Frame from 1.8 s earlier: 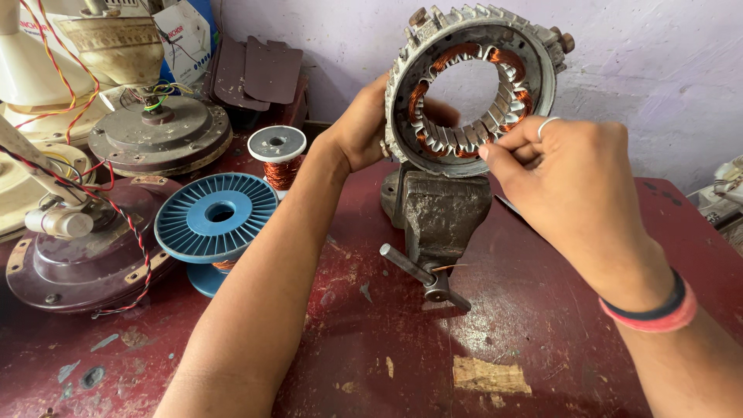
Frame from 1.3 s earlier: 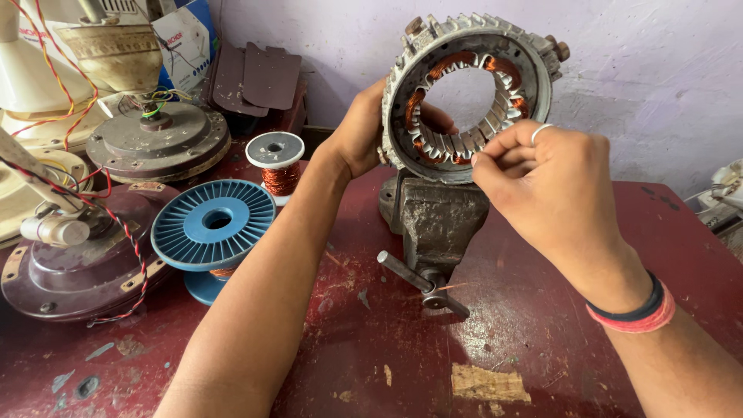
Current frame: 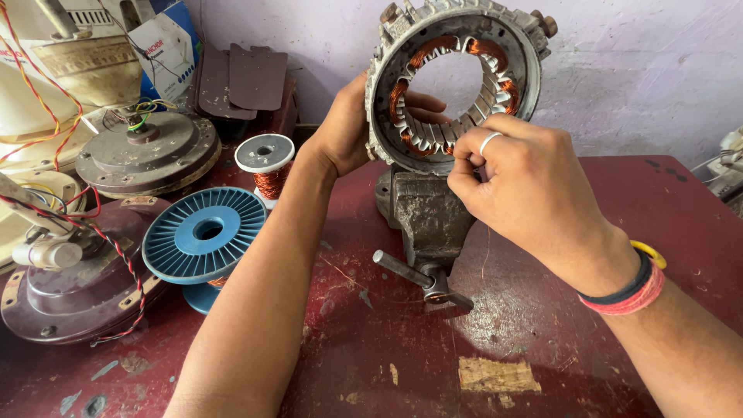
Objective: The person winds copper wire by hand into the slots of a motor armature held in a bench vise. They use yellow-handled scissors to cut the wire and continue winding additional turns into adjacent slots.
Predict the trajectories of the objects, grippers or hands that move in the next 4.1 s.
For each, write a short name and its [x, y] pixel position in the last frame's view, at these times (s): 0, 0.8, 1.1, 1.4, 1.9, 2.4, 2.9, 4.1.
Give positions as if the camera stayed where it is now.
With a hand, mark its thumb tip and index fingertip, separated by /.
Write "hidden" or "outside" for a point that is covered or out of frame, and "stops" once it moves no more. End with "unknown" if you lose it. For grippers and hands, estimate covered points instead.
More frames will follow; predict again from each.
thin copper wire strand: [488, 238] [475, 212] [477, 202] [449, 262] [474, 232] [474, 231] [474, 226] [477, 240]
left hand: [383, 61]/[427, 73] [384, 60]/[434, 70] [384, 61]/[434, 74] [382, 60]/[429, 77] [391, 73]/[439, 96] [385, 61]/[444, 98] [385, 62]/[439, 77] [388, 63]/[440, 73]
right hand: [455, 162]/[461, 159] [470, 166]/[474, 165] [470, 147]/[476, 152] [470, 154]/[471, 154] [460, 159]/[458, 154] [459, 158]/[454, 147] [462, 150]/[456, 138] [442, 146]/[448, 140]

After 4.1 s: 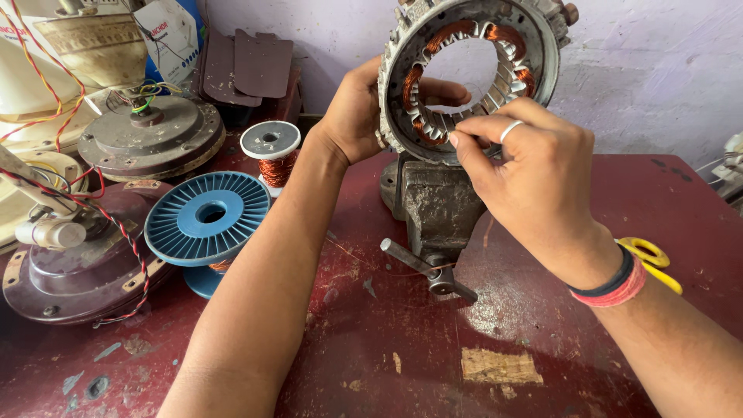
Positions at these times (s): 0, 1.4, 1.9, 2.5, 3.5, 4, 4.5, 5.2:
thin copper wire strand: [488, 230] [455, 267] [444, 257] [503, 219] [470, 244] [468, 244] [450, 243] [433, 217]
left hand: [401, 50]/[453, 61] [413, 94]/[443, 112] [406, 69]/[447, 96] [408, 75]/[445, 100] [443, 153]/[434, 87] [434, 154]/[442, 93] [428, 161]/[444, 100] [424, 158]/[439, 99]
right hand: [455, 134]/[461, 128] [489, 153]/[491, 144] [480, 126]/[490, 128] [481, 128]/[491, 129] [485, 143]/[493, 142] [497, 124]/[507, 128] [483, 132]/[500, 143] [469, 103]/[450, 106]

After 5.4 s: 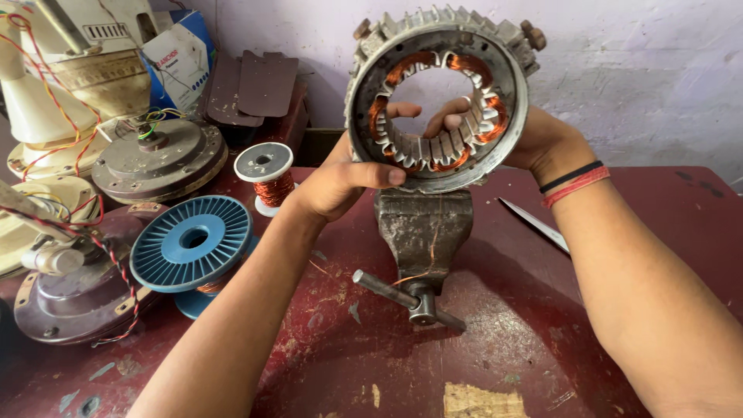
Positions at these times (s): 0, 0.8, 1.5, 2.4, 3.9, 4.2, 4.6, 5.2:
thin copper wire strand: [434, 242] [436, 234] [452, 255] [417, 285] [453, 258] [449, 257] [452, 257] [454, 261]
left hand: [395, 180]/[415, 112] [394, 181]/[415, 125] [394, 184]/[423, 130] [389, 186]/[422, 134] [392, 188]/[424, 135] [388, 196]/[426, 129] [308, 77]/[424, 109] [326, 72]/[418, 83]
right hand: [452, 122]/[435, 129] [499, 52]/[493, 61] [441, 153]/[453, 168] [444, 167]/[459, 141] [446, 160]/[451, 156] [447, 151]/[452, 148] [446, 151]/[453, 155] [448, 175]/[452, 167]

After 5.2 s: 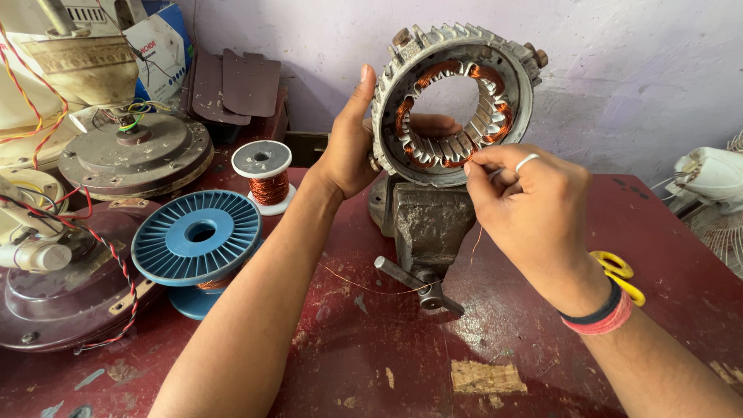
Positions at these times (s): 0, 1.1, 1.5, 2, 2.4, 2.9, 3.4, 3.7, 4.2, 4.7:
thin copper wire strand: [478, 239] [475, 247] [476, 248] [489, 245] [483, 249] [482, 244] [486, 251] [490, 253] [474, 280] [509, 239]
left hand: [359, 68]/[435, 85] [361, 70]/[434, 82] [363, 71]/[435, 82] [360, 72]/[433, 80] [357, 70]/[438, 102] [364, 70]/[435, 82] [363, 66]/[444, 108] [358, 67]/[443, 114] [390, 151]/[440, 129] [398, 166]/[437, 130]
right hand: [473, 163]/[478, 156] [470, 162]/[471, 152] [475, 158]/[476, 144] [485, 158]/[491, 158] [473, 162]/[486, 172] [472, 157]/[485, 165] [478, 164]/[490, 173] [479, 168]/[490, 180] [482, 183]/[491, 189] [488, 202]/[503, 190]

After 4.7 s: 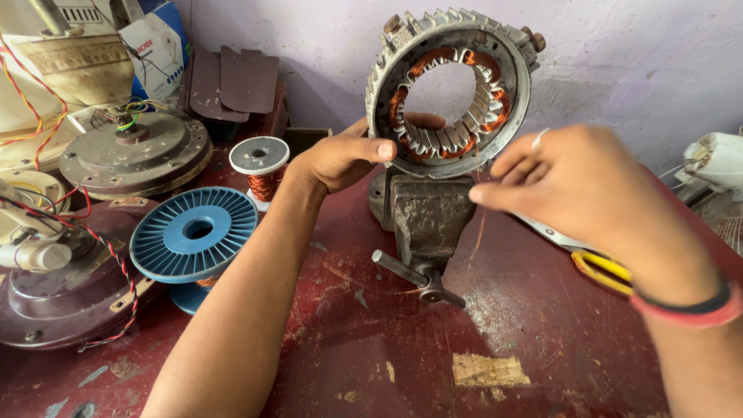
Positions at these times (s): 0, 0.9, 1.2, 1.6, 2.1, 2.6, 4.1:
grey motor stator with copper coils: [450, 96] [506, 101] [510, 105] [511, 107] [521, 110] stops
thin copper wire strand: [479, 232] [479, 232] [479, 232] [479, 232] [479, 232] [511, 203] [496, 203]
left hand: [392, 158]/[434, 122] [399, 156]/[435, 116] [399, 159]/[433, 120] [400, 184]/[377, 142] [536, 262]/[462, 251] [507, 260]/[476, 253] [480, 282]/[462, 280]
right hand: [487, 194]/[502, 182] [465, 159]/[473, 112] [466, 162]/[472, 102] [470, 158]/[472, 105] [470, 159]/[470, 120] [471, 157]/[468, 118] [475, 143]/[471, 129]

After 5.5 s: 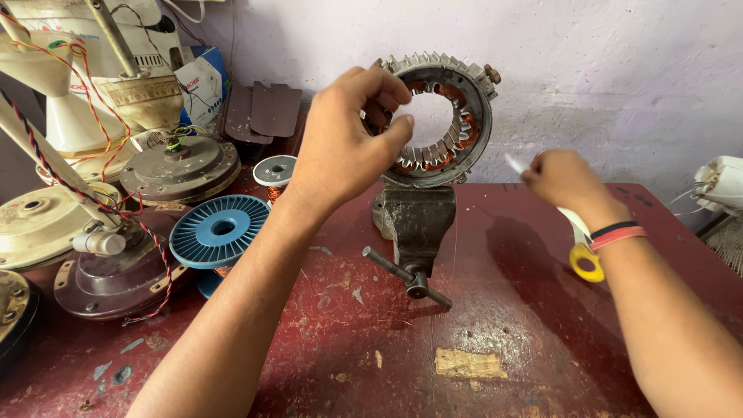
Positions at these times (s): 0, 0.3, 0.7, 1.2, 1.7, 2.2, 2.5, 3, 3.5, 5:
yellow-handled scissors: [571, 221] [603, 169] [540, 180] [487, 158] [567, 177] [467, 278] [513, 261] [477, 191] [398, 119] [339, 169]
thin copper wire strand: [456, 232] [456, 232] [456, 232] [456, 232] [456, 232] [456, 232] [456, 232] [456, 232] [456, 232] [464, 203]
left hand: [405, 119]/[402, 104] [452, 142]/[446, 134] [519, 236]/[514, 223] [491, 211]/[480, 194] [495, 158]/[476, 197] [462, 220]/[471, 196] [462, 147]/[479, 156] [466, 228]/[512, 143] [446, 105]/[457, 121] [411, 130]/[410, 115]
right hand: [524, 176]/[535, 178] [618, 95]/[609, 94] [583, 81]/[569, 77] [561, 93]/[585, 29] [518, 126]/[525, 111] [436, 201]/[441, 182] [446, 166]/[464, 160] [454, 208]/[476, 220] [485, 177]/[482, 167] [469, 198]/[472, 198]

